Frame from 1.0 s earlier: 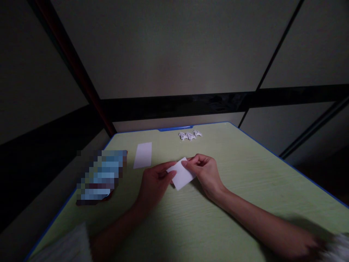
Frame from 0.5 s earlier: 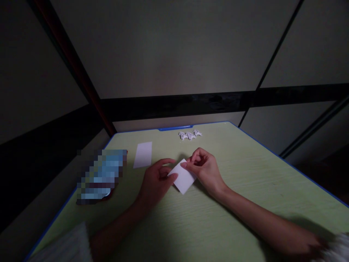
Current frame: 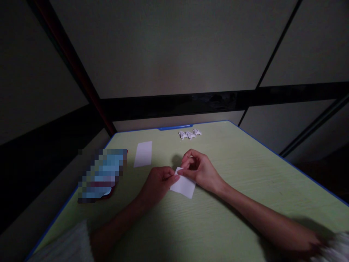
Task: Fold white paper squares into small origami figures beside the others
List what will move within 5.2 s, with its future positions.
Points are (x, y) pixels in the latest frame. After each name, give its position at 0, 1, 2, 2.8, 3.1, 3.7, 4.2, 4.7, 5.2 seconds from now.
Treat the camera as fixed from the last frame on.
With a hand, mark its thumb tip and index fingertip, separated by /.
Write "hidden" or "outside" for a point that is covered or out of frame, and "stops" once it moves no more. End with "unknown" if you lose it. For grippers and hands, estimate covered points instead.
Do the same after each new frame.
white paper sheet: (183, 183) (178, 171) (177, 169) (176, 164) (182, 171) (185, 201) (191, 175) (175, 183) (167, 179)
left hand: (180, 177)/(173, 184) (174, 168)/(170, 178) (172, 165)/(167, 175) (172, 165)/(169, 174) (183, 181)/(181, 186) (183, 181)/(174, 190) (166, 169)/(165, 176) (175, 167)/(171, 176) (167, 162)/(166, 171)
right hand: (177, 174)/(184, 163) (181, 164)/(189, 155) (181, 158)/(184, 156) (183, 157)/(186, 165) (185, 155)/(186, 161) (176, 178)/(172, 168) (189, 158)/(189, 152) (177, 167)/(179, 172) (178, 174)/(180, 177)

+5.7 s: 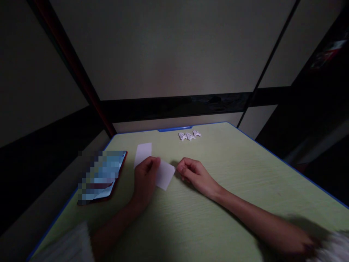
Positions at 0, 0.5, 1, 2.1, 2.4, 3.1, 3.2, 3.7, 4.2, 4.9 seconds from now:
white paper sheet: (164, 175) (167, 176) (165, 175) (175, 167) stops
left hand: (160, 160)/(159, 169) (163, 161)/(161, 170) (163, 160)/(161, 169) (173, 167)/(173, 168) (176, 167)/(174, 161) stops
right hand: (177, 169)/(180, 174) (181, 170)/(181, 180) (174, 183)/(169, 183) (181, 160)/(184, 163) stops

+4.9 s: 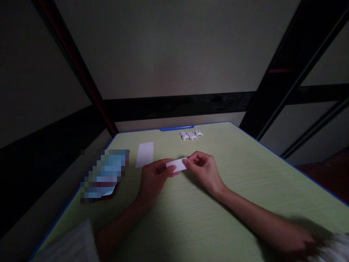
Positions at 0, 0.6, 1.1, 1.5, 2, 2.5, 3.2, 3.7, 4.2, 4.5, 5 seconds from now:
white paper sheet: (176, 165) (177, 165) (176, 165) (177, 165) (177, 166) (183, 177) (182, 173) (180, 171) (181, 174) (178, 176) (181, 167)
left hand: (177, 166)/(175, 159) (178, 166)/(175, 160) (178, 167)/(175, 161) (178, 167)/(175, 161) (179, 167)/(176, 162) (190, 180)/(182, 186) (186, 176)/(179, 183) (185, 175)/(179, 180) (178, 179)/(178, 175) (173, 175)/(176, 172) (166, 158)/(171, 161)
right hand: (183, 161)/(187, 164) (182, 161)/(187, 164) (183, 161)/(188, 164) (183, 162)/(188, 164) (182, 163)/(189, 163) (181, 166)/(192, 154) (179, 170)/(184, 157) (184, 159)/(186, 154) (182, 175)/(180, 173) (183, 179)/(175, 178) (178, 168)/(181, 169)

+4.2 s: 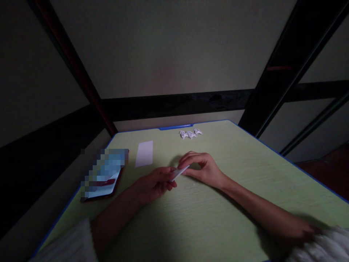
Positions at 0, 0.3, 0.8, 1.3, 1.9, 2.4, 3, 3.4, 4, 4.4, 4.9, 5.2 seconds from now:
white paper sheet: (180, 172) (177, 174) (181, 165) (179, 166) (178, 179) (182, 172) (198, 149) (179, 168) (176, 175) (164, 162) (179, 167) (180, 181)
left hand: (178, 177)/(177, 173) (172, 173)/(175, 170) (165, 156)/(170, 159) (173, 164)/(172, 164) (177, 168)/(173, 182) (179, 169)/(177, 183) (177, 173)/(176, 183) (177, 164)/(175, 173) (172, 161)/(169, 174) (155, 154)/(155, 166) (175, 162)/(173, 173) (182, 169)/(180, 180)
right hand: (181, 173)/(179, 171) (182, 177)/(174, 176) (177, 166)/(180, 167) (176, 169)/(179, 170) (172, 176)/(182, 179) (183, 158)/(187, 167) (199, 143)/(200, 151) (179, 160)/(183, 164) (176, 170)/(179, 176) (182, 164)/(183, 171) (181, 158)/(185, 170) (178, 165)/(185, 178)

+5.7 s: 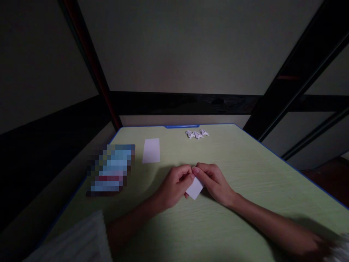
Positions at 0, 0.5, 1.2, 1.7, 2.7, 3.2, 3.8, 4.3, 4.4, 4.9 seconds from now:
white paper sheet: (194, 186) (199, 179) (201, 168) (199, 178) (194, 175) (193, 181) (193, 175) (189, 168) (188, 166) (190, 164)
left hand: (197, 175)/(192, 183) (195, 174)/(192, 184) (194, 168)/(191, 179) (194, 171)/(190, 182) (192, 168)/(186, 183) (190, 167)/(182, 179) (189, 162)/(180, 177) (184, 161)/(181, 174) (183, 160)/(181, 172) (189, 164)/(182, 176)
right hand: (192, 170)/(198, 184) (199, 162)/(206, 178) (201, 154)/(205, 168) (197, 161)/(201, 176) (197, 161)/(202, 176) (190, 175)/(197, 183) (192, 165)/(201, 181) (193, 161)/(200, 173) (189, 167)/(195, 174) (194, 160)/(203, 177)

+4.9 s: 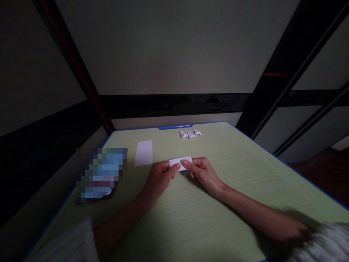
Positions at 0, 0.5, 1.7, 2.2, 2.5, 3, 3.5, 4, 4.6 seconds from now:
left hand: (179, 164)/(173, 177) (178, 167)/(174, 159) (184, 171)/(181, 172) (184, 171)/(181, 173) (183, 170)/(181, 173) (181, 166)/(181, 171) (181, 166)/(179, 170) (178, 166)/(178, 165) (171, 166)/(168, 163)
right hand: (183, 160)/(193, 176) (184, 160)/(194, 178) (181, 168)/(187, 169) (181, 168)/(186, 170) (181, 169)/(186, 170) (184, 166)/(185, 169) (185, 166)/(186, 169) (182, 166)/(189, 165) (185, 159)/(192, 168)

